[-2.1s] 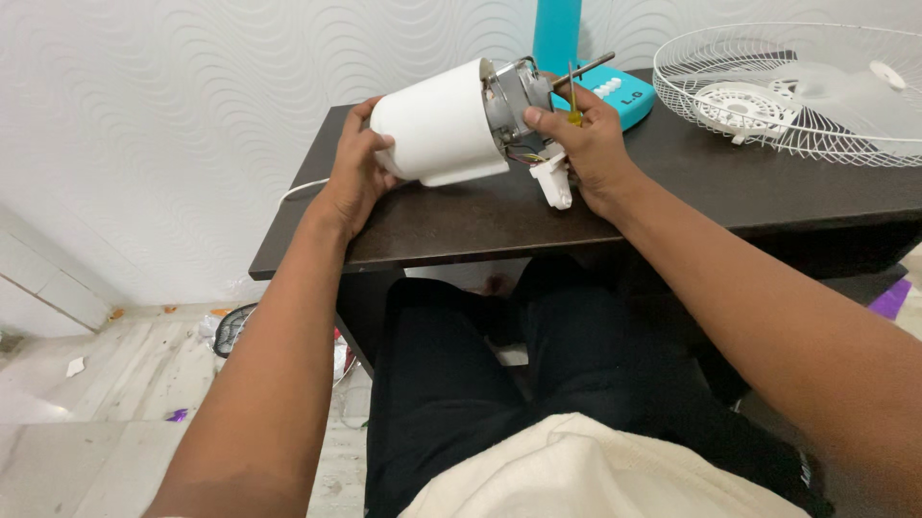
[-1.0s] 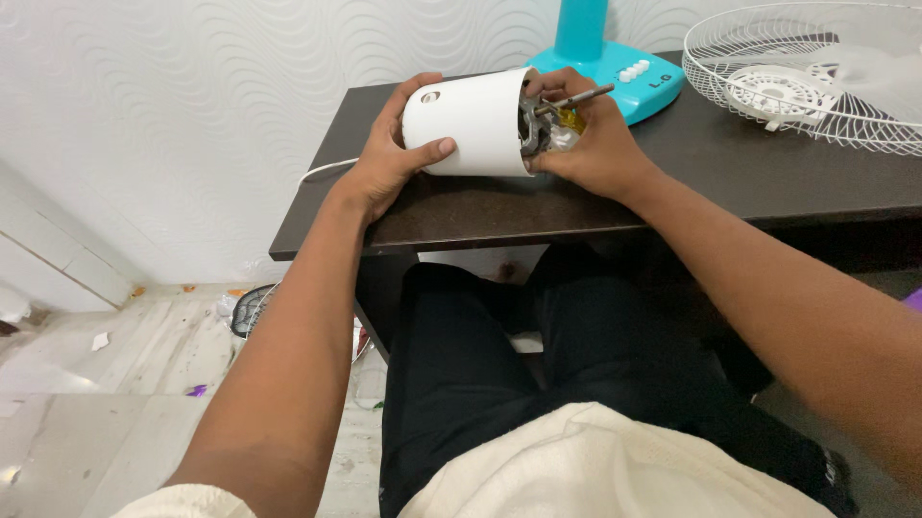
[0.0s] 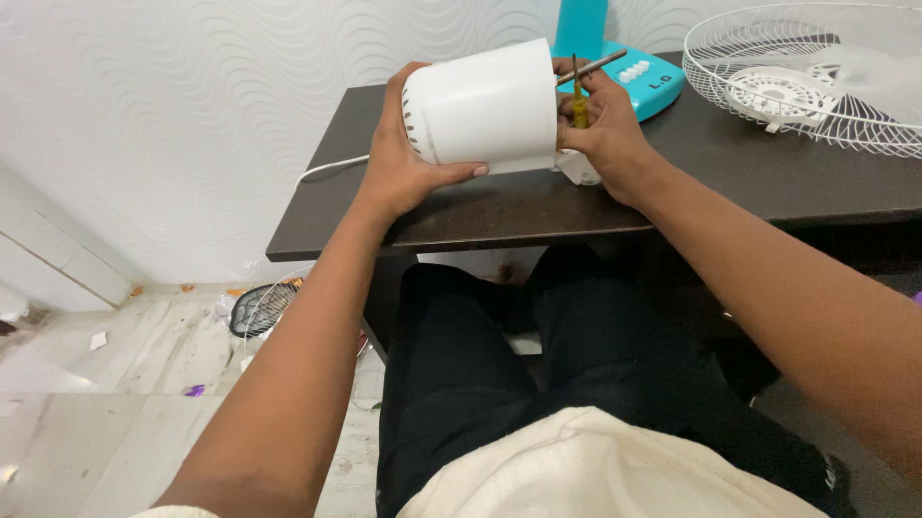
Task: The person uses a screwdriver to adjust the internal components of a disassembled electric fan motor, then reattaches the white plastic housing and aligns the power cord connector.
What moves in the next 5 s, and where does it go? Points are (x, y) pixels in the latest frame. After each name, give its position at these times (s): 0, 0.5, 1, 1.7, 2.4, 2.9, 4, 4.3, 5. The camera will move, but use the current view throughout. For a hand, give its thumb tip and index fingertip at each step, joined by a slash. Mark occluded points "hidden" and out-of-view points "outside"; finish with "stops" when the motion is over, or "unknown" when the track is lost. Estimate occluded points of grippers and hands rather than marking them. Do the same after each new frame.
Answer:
white plastic motor housing: (481, 107) (484, 108) (479, 111) (450, 87) (438, 82) (479, 110) (470, 104) (475, 108) (482, 113)
metal fan motor with shaft: (562, 86) (566, 81) (533, 88) (493, 97) (474, 87) hidden (506, 125) hidden hidden
yellow-handled screwdriver: (579, 104) (581, 99) (567, 92) (533, 58) (541, 69) (560, 100) (572, 133) (555, 129) (561, 121)
white plastic neck bracket: (579, 168) (580, 167) (572, 159) (564, 86) (526, 102) (552, 161) (539, 131) (529, 159) (536, 165)
left hand: (485, 177)/(431, 67) (492, 180)/(430, 64) (488, 167)/(428, 75) (460, 114)/(414, 94) (450, 106)/(401, 95) (480, 160)/(422, 84) (482, 136)/(410, 93) (480, 159)/(415, 88) (479, 144)/(422, 84)
right hand: (539, 134)/(545, 68) (539, 131)/(545, 70) (538, 92)/(530, 114) (546, 58)/(539, 83) (502, 80)/(518, 69) (515, 139)/(520, 103) (544, 110)/(547, 124) (529, 142)/(534, 137) (559, 138)/(547, 141)

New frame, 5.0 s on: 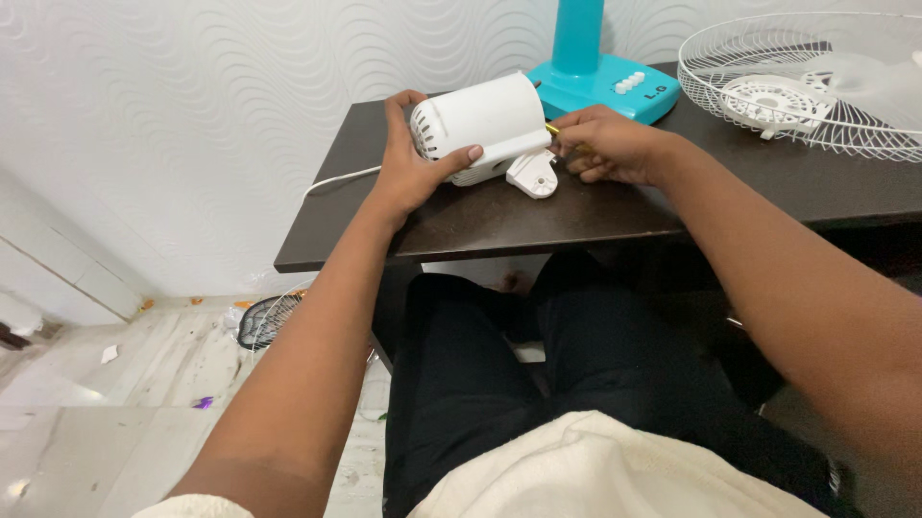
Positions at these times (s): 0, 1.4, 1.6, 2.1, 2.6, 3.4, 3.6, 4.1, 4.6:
white plastic motor housing: (480, 125) (483, 114) (481, 105) (494, 122) (496, 133) (490, 128) (493, 125) (496, 132) (457, 131)
metal fan motor with shaft: hidden (545, 60) (543, 49) (559, 94) (558, 121) (561, 130) (562, 132) (564, 137) (524, 128)
yellow-handled screwdriver: (556, 132) (594, 164) stops
white plastic neck bracket: (533, 174) (544, 176) (526, 156) hidden hidden hidden (503, 68) hidden hidden
left hand: (477, 155)/(421, 98) (488, 180)/(414, 72) (480, 171)/(432, 76) (492, 187)/(443, 88) (480, 190)/(460, 100) (480, 192)/(459, 110) (478, 187)/(466, 107) (490, 185)/(455, 90) (456, 183)/(419, 102)
right hand: (555, 148)/(544, 151) (531, 69)/(529, 56) (527, 53)/(525, 50) (547, 92)/(549, 90) (546, 125)/(552, 119) (550, 131)/(541, 131) (545, 134)/(537, 140) (540, 146)/(530, 138) (543, 129)/(542, 141)

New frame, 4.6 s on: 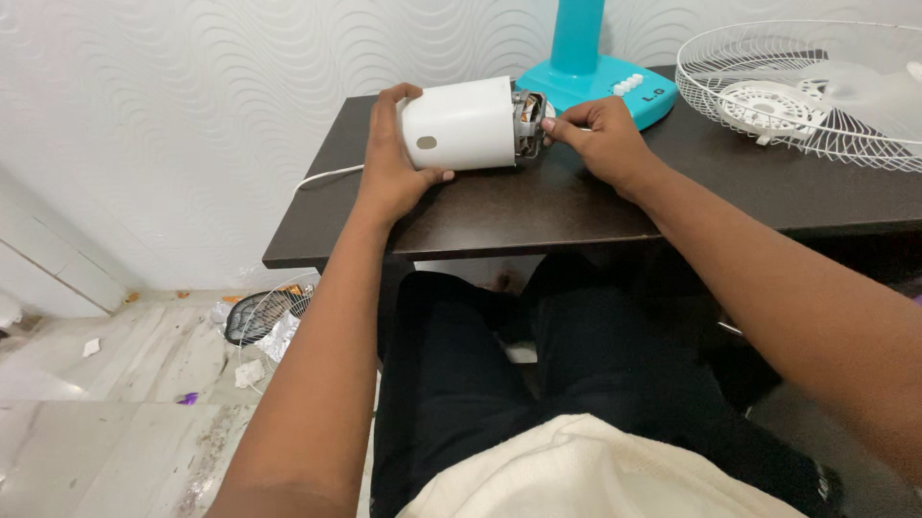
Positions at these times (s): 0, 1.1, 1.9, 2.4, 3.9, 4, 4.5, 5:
white plastic motor housing: (460, 125) (470, 120) (475, 122) (469, 119) (459, 122) (458, 119) (429, 114) (373, 103)
metal fan motor with shaft: (527, 124) (540, 127) (545, 131) (539, 132) (526, 137) (525, 135) (507, 136) (499, 120)
left hand: (457, 178)/(422, 95) (466, 161)/(412, 70) (465, 157)/(418, 79) (451, 145)/(408, 75) (439, 111)/(403, 85) (434, 111)/(402, 81) (374, 90)/(385, 92) (303, 106)/(330, 102)
right hand: (546, 125)/(545, 138) (542, 139)/(546, 137) (536, 182)/(529, 99) (526, 170)/(525, 98) (526, 161)/(508, 96) (526, 160)/(510, 95) (529, 157)/(506, 104) (528, 150)/(513, 92)

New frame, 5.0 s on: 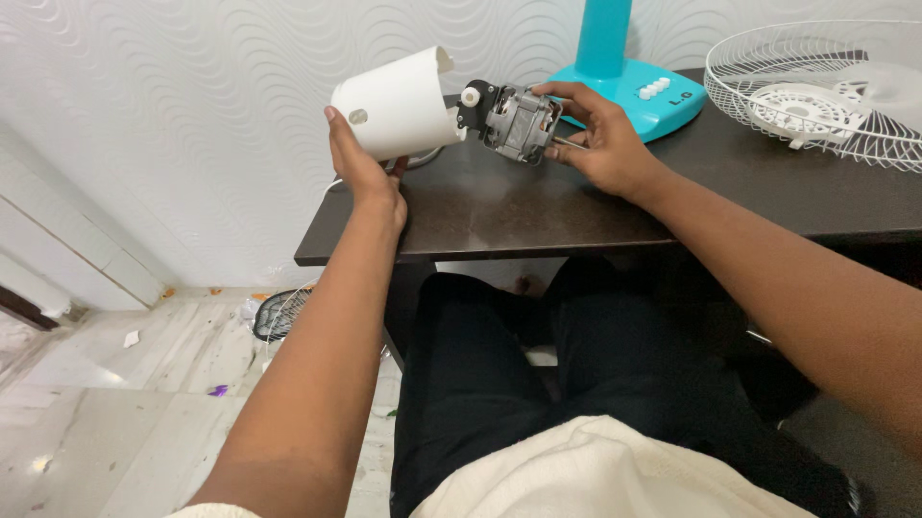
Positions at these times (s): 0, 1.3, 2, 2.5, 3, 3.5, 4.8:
white plastic motor housing: (395, 107) (497, 126) (496, 130) (496, 126) (488, 134) stops
metal fan motor with shaft: (519, 124) (560, 146) (560, 147) (562, 143) (553, 149) (554, 156) hidden
left hand: (326, 110)/(352, 106) (482, 137)/(437, 82) (462, 122)/(434, 89) (469, 130)/(440, 84) (485, 156)/(439, 89) stops
right hand: (547, 153)/(534, 96) (542, 156)/(534, 106) (553, 159)/(538, 99) (553, 158)/(537, 101) (543, 161)/(532, 109) (537, 186)/(528, 116) (529, 172)/(522, 118)

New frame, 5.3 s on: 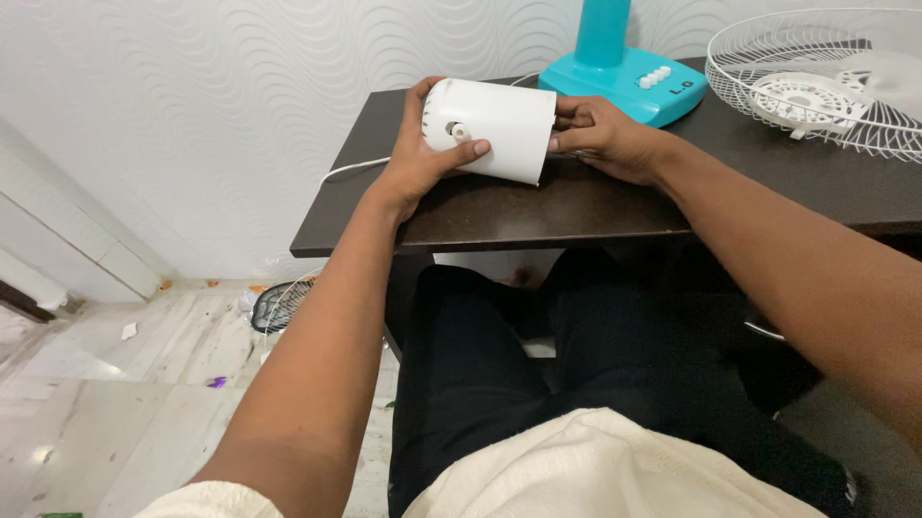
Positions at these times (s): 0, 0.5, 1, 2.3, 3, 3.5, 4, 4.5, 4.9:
white plastic motor housing: (490, 131) (488, 130) (491, 138) (485, 123) (492, 115) (486, 122) (458, 119) (451, 119) (475, 107)
metal fan motor with shaft: (555, 150) (554, 129) (551, 141) (512, 114) (519, 94) (489, 108) (457, 111) (461, 127) (478, 111)
white plastic neck bracket: hidden hidden hidden hidden (552, 127) (583, 120) stops
left hand: (488, 151)/(440, 79) (490, 140)/(437, 95) (488, 190)/(459, 90) (493, 182)/(464, 95) (493, 162)/(447, 112) (441, 160)/(436, 151) (430, 175)/(429, 170) (432, 183)/(423, 165) (445, 167)/(442, 156)
right hand: (550, 152)/(527, 113) (565, 140)/(569, 113) (552, 145)/(560, 158) (527, 100)/(546, 122) (533, 81)/(552, 97) (496, 74)/(505, 64) (467, 156)/(491, 38) (444, 184)/(489, 81) (452, 164)/(512, 81)

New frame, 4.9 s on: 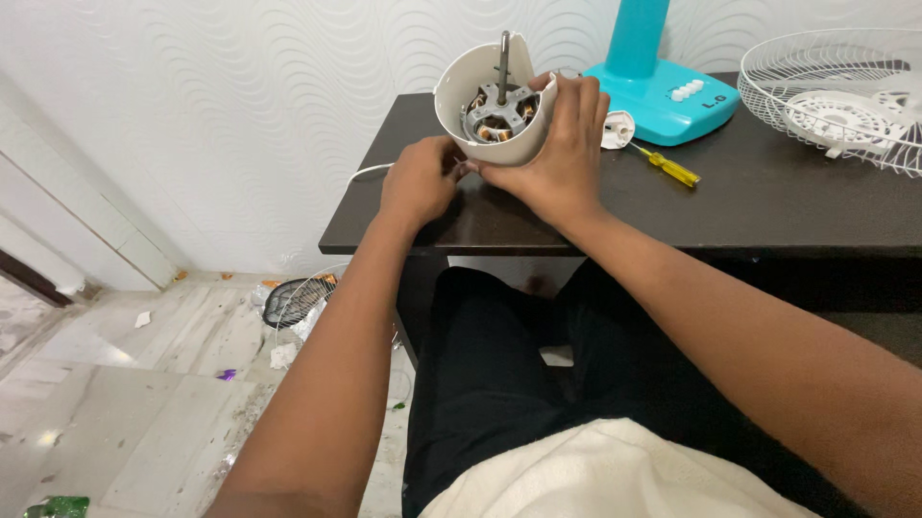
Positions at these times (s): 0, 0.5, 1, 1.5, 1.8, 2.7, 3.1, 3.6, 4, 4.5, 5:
metal fan motor with shaft: (500, 114) (480, 112) (491, 121) (493, 104) (485, 106) (487, 109) (483, 98) (478, 91) (476, 91) (478, 100) (478, 102)
white plastic neck bracket: (617, 131) (617, 131) (617, 131) (617, 131) (617, 131) (617, 131) (617, 131) (617, 131) (601, 134) (631, 108) (625, 67)
left hand: (463, 167)/(460, 156) (459, 160)/(457, 144) (466, 160)/(468, 139) (511, 181)/(473, 95) (514, 145)/(468, 88) (516, 147)/(445, 56) (508, 136)/(479, 82) stops
right hand: (471, 165)/(537, 84) (476, 173)/(537, 55) (506, 175)/(580, 37) (506, 153)/(588, 31) (543, 95)/(571, 37) (563, 35)/(546, 47) (570, 51)/(554, 66) (608, 113)/(602, 107) (592, 133)/(609, 117) (630, 62)/(608, 86) (611, 80)/(598, 71)

